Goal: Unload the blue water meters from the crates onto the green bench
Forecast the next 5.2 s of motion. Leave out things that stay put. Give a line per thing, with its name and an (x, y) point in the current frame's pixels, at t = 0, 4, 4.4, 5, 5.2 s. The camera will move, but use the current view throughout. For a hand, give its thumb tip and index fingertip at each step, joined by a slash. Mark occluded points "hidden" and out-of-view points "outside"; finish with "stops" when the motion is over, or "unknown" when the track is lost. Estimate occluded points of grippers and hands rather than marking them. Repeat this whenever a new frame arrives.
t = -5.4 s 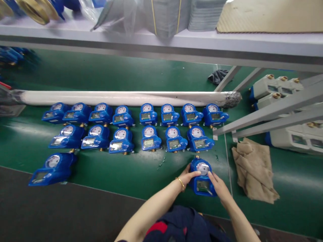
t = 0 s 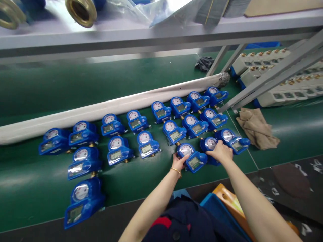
blue water meter: hidden (174, 184) (173, 175) (171, 172) (171, 172)
left hand: (189, 154)/(179, 152) (156, 198)/(159, 191) (160, 175)/(160, 172) (156, 173)/(157, 168) (156, 173)/(157, 168)
right hand: (207, 151)/(218, 144) (167, 206)/(178, 192) (160, 194)/(171, 176) (161, 192)/(170, 171) (159, 192)/(170, 171)

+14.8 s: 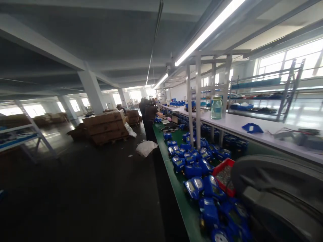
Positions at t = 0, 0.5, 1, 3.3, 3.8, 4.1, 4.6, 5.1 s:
blue water meter: hidden hidden (150, 154) (165, 133) stops
blue water meter: hidden (172, 148) (172, 148) hidden (174, 133) (174, 129) stops
blue water meter: hidden (173, 154) (173, 154) hidden (176, 134) (176, 132) stops

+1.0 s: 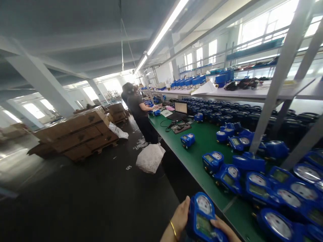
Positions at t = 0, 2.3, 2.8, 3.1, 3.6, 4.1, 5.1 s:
blue water meter: (204, 218) (181, 132) stops
blue water meter: (213, 161) hidden (193, 129) (191, 122) stops
blue water meter: (228, 178) hidden (200, 131) (198, 127) stops
blue water meter: (260, 188) (260, 188) (260, 188) (260, 188) (260, 188) (238, 169) (194, 155)
blue water meter: (280, 227) (280, 227) (280, 227) (280, 227) (269, 208) (262, 209) (208, 137)

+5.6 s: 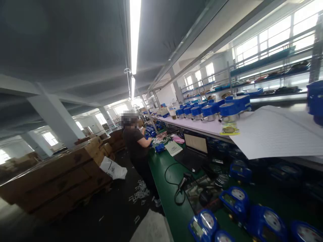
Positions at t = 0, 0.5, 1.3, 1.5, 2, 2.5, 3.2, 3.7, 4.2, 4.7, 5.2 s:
blue water meter: outside (319, 234) stops

